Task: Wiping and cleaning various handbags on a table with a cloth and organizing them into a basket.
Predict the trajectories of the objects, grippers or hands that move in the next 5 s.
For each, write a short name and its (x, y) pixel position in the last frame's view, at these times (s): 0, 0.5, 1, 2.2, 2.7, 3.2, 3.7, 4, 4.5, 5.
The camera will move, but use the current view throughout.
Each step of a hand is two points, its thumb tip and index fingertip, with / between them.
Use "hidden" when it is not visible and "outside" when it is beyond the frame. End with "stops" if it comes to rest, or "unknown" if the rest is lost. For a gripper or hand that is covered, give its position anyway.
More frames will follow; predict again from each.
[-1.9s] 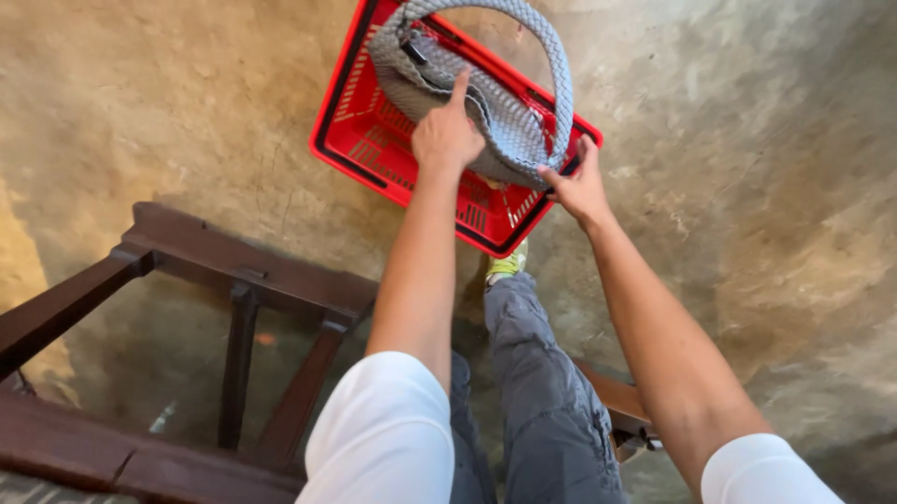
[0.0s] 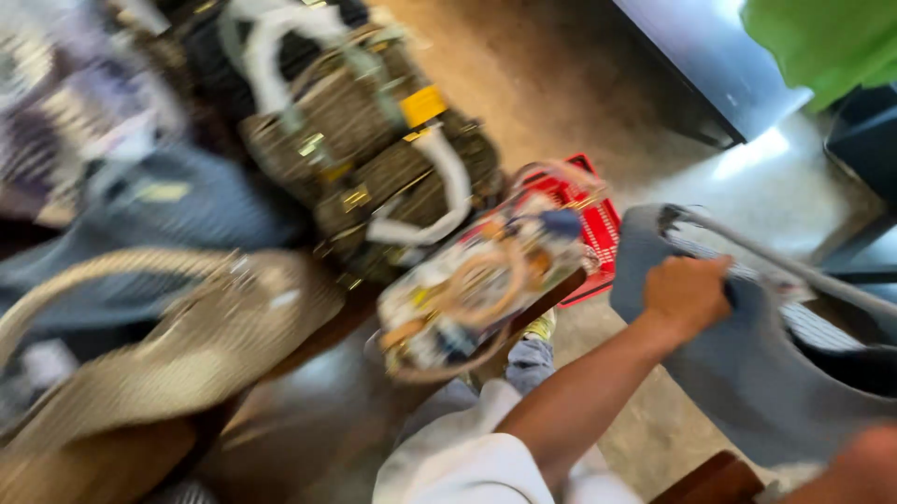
light blue woven handbag: (757, 343) outside outside (303, 449) (247, 482) (219, 482) (237, 451) (255, 428) (258, 452) (294, 403)
red cleaning cloth: hidden hidden outside (309, 493) outside outside outside outside outside outside
left hand: (711, 298)/(722, 276) outside outside (317, 475)/(272, 451) outside outside outside outside outside outside

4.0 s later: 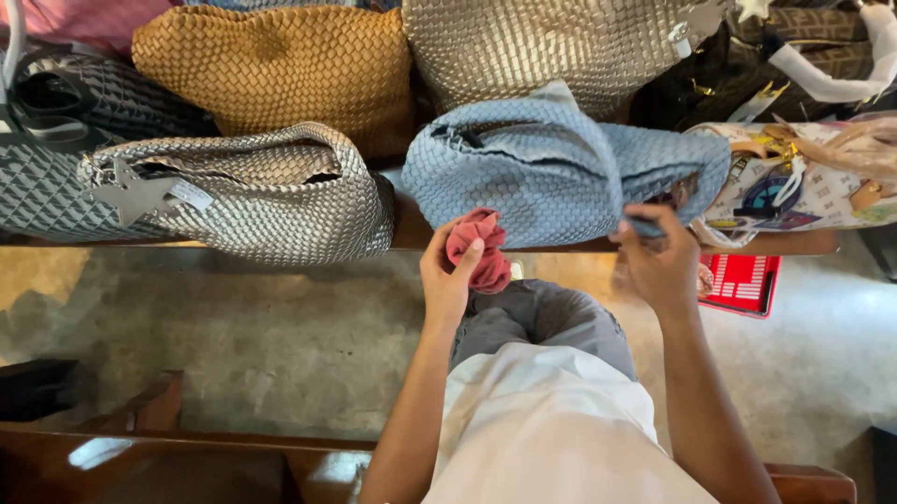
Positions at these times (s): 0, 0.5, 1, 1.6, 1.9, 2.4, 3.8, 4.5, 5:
light blue woven handbag: (549, 178) (544, 195) (546, 192) (568, 191) (565, 202) (567, 198) (544, 209) (542, 203) (565, 196)
red cleaning cloth: (479, 249) (470, 263) (449, 264) (640, 237) (691, 237) (694, 199) (574, 202) (629, 215) (479, 244)
left hand: (479, 240)/(471, 220) (469, 242)/(464, 230) (447, 254)/(432, 236) (543, 265)/(516, 219) (473, 251)/(432, 181) (445, 167)/(444, 175) (459, 198)/(444, 223) (453, 195)/(438, 213) (447, 188)/(449, 206)
right hand: (624, 228)/(627, 211) (583, 261)/(605, 219) (584, 292)/(583, 269) (619, 247)/(623, 244) (669, 246)/(688, 243) (667, 204)/(674, 184) (557, 222)/(569, 178) (617, 229)/(617, 199) (469, 269)/(459, 244)

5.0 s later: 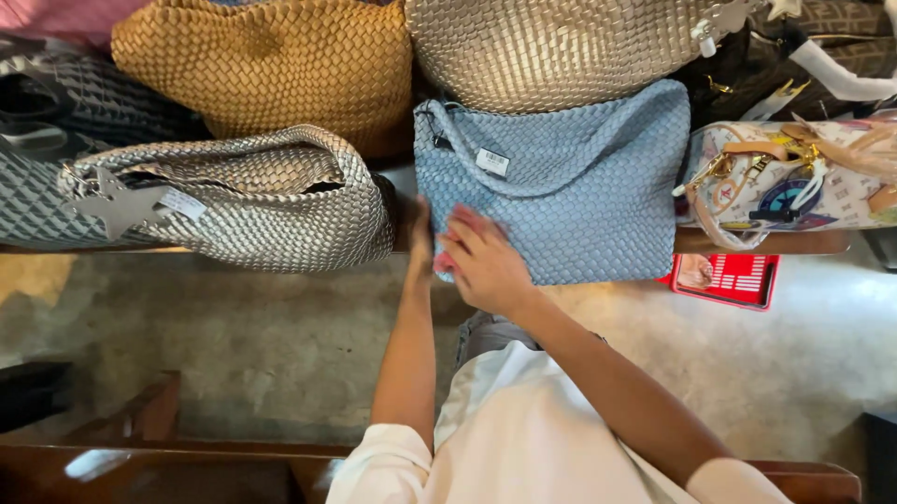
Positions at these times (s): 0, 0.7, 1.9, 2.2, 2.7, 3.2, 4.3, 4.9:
light blue woven handbag: (552, 189) (524, 178) (501, 199) (482, 196) (454, 177) (443, 175) (391, 174) (381, 166)
red cleaning cloth: (462, 238) (609, 219) (521, 223) (579, 226) (370, 209) (384, 158) (410, 107) (275, 181)
left hand: (429, 178)/(431, 196) (411, 213)/(408, 219) (387, 217)/(384, 220) (422, 240)/(374, 220) (377, 253)/(347, 226) (364, 267)/(340, 244) (339, 273)/(314, 251) (332, 282)/(302, 269)
right hand: (452, 263)/(442, 237) (595, 228)/(591, 203) (516, 245)/(503, 218) (573, 240)/(568, 209) (374, 219)/(367, 205) (393, 193)/(361, 159) (419, 131)/(407, 104) (297, 204)/(260, 188)

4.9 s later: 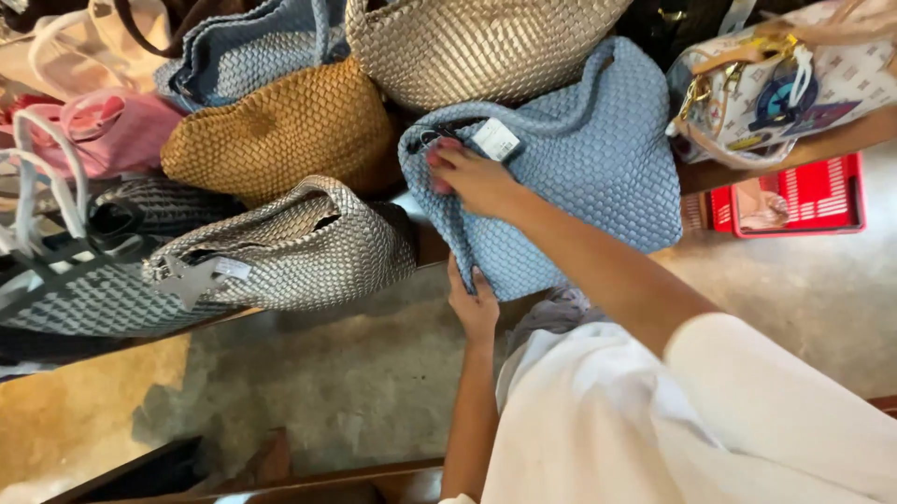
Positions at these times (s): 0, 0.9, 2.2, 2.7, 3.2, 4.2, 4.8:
light blue woven handbag: (554, 171) (614, 206) (620, 216) (626, 219) (634, 229) (657, 227) (659, 227)
red cleaning cloth: (444, 164) (718, 283) (740, 303) (605, 269) (689, 247) (688, 255) (560, 218)
left hand: (469, 266)/(447, 247) (521, 260)/(500, 239) (530, 251)/(508, 236) (528, 248)/(508, 234) (537, 249)/(517, 233) (541, 239)/(529, 227) (532, 242)/(528, 230)
right hand: (456, 188)/(431, 167) (702, 301)/(692, 275) (742, 315)/(759, 284) (599, 289)/(583, 268) (658, 265)/(663, 256) (652, 265)/(659, 257) (544, 240)/(536, 219)

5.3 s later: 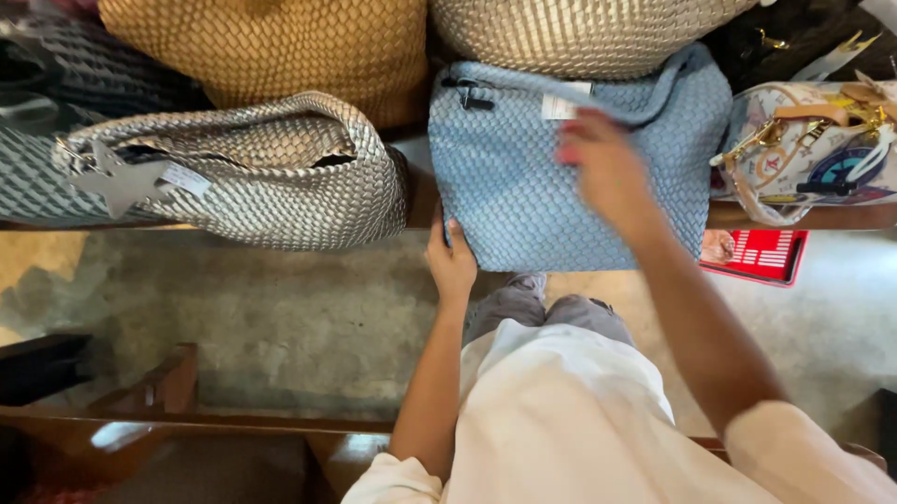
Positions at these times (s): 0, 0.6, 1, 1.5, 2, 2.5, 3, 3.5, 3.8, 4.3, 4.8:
light blue woven handbag: (575, 168) (572, 172) (531, 178) (545, 190) (561, 188) (579, 199) (566, 198) (533, 170) (518, 184) (544, 174) (524, 182)
red cleaning cloth: (572, 140) (563, 207) (466, 253) (676, 213) (670, 285) (724, 278) (618, 275) (542, 257) (538, 91) (546, 321) (544, 97)
left hand: (452, 222)/(440, 202) (446, 225)/(438, 204) (423, 239)/(411, 238) (446, 233)/(428, 231) (457, 233)/(437, 229) (454, 255)/(455, 248) (556, 318)/(510, 242) (540, 278)/(523, 246) (519, 277)/(513, 247) (523, 263)/(514, 226) (524, 256)/(517, 223)
right hand: (576, 167)/(557, 148) (546, 228)/(537, 211) (472, 281)/(453, 271) (667, 232)/(671, 197) (685, 266)/(686, 249) (690, 267)/(704, 229) (585, 292)/(595, 271) (542, 275)/(518, 228) (552, 114)/(528, 46) (562, 335)/(534, 295) (551, 132)/(528, 80)

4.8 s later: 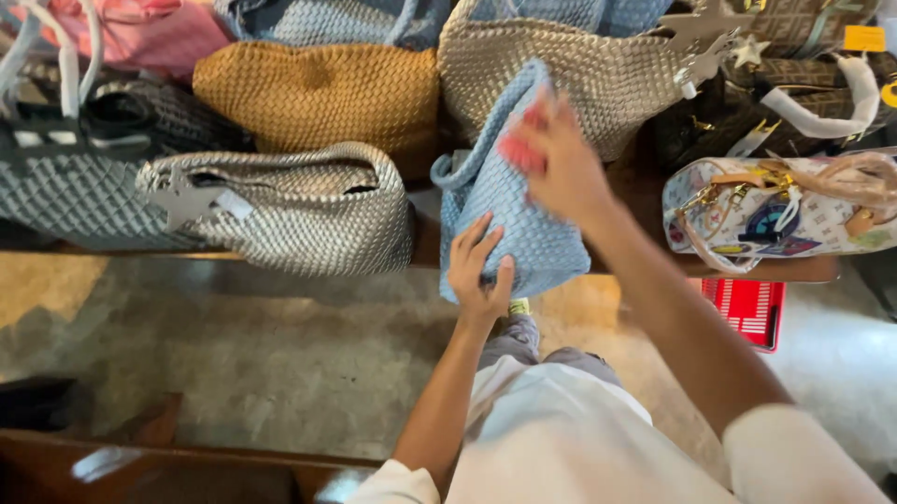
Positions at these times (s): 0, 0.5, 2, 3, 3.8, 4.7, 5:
light blue woven handbag: (507, 199) (511, 189) (523, 190) (508, 200) (506, 209) (518, 206) (508, 212)
red cleaning cloth: (526, 143) (531, 214) (560, 293) (564, 197) (519, 146) (569, 204) (567, 143)
left hand: (507, 257)/(502, 230) (502, 264)/(497, 235) (521, 267)/(514, 239) (529, 276)/(523, 252) (526, 274)/(519, 250) (507, 282)/(501, 258) (496, 284)/(490, 262)
right hand: (531, 170)/(513, 130) (536, 230)/(515, 196) (554, 305)/(532, 280) (565, 207)/(545, 179) (522, 169)/(510, 142) (570, 199)/(586, 155) (551, 137)/(556, 130)

